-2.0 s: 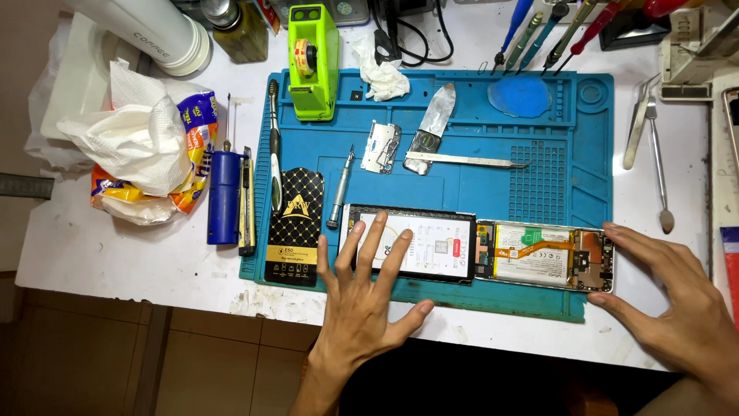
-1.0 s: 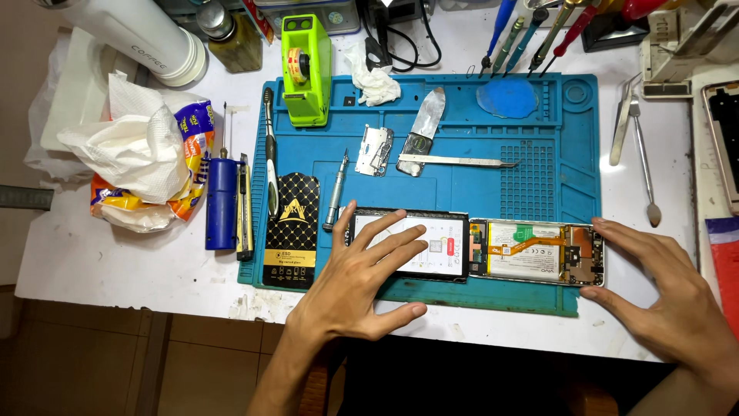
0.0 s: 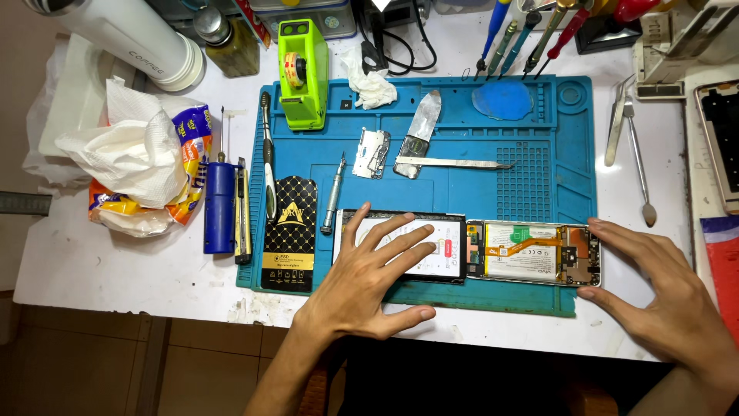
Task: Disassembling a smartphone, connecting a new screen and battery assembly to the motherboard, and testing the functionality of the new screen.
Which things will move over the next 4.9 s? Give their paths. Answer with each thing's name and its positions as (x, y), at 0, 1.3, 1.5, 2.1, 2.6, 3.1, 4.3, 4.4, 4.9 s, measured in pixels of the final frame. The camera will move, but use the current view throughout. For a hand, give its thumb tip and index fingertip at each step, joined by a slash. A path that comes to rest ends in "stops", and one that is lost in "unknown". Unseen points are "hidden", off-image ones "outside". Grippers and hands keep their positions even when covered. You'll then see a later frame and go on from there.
left hand: (435, 312)/(435, 247) (440, 324)/(440, 249) (445, 332)/(444, 265) (404, 299)/(381, 226) (441, 292)/(427, 238) (469, 291)/(453, 228) (374, 262)/(353, 219) stops
right hand: (584, 294)/(595, 225) (583, 297)/(594, 226) (582, 296)/(593, 226) (584, 298)/(594, 228) (584, 298)/(594, 227) (585, 299)/(596, 228) (584, 297)/(595, 230) (582, 299)/(593, 233) (582, 294)/(589, 253)

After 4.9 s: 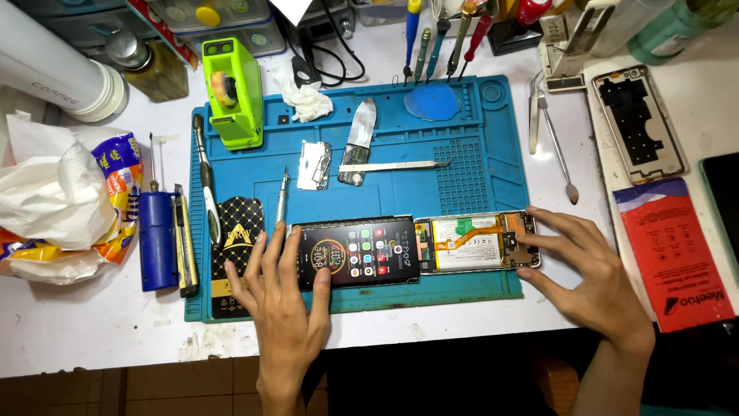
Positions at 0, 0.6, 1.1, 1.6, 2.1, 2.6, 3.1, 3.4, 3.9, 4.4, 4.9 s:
right hand: (521, 273)/(520, 234) (507, 272)/(508, 231) (507, 270)/(513, 217) (506, 270)/(524, 203) (507, 268)/(525, 190) (507, 270)/(530, 183) (508, 268)/(537, 184) (508, 269)/(539, 185) (506, 268)/(540, 183) stops

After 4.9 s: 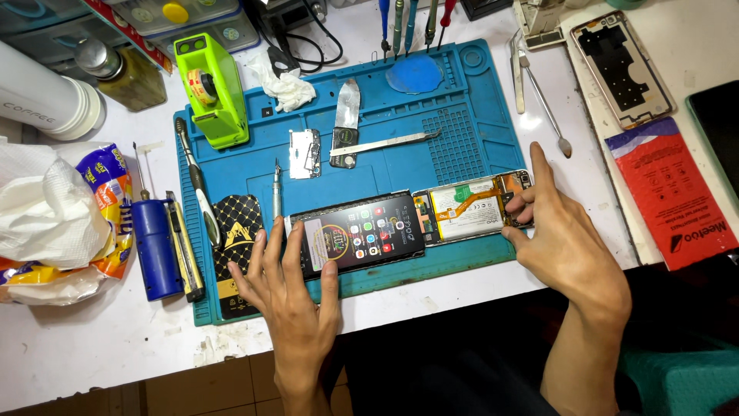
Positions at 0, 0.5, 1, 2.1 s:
left hand: (329, 263)/(299, 227) (330, 262)/(300, 226) (399, 259)/(395, 234) (516, 227)/(524, 206)
right hand: (504, 235)/(531, 144) (504, 236)/(531, 143) (520, 239)/(540, 144) (518, 239)/(542, 145)

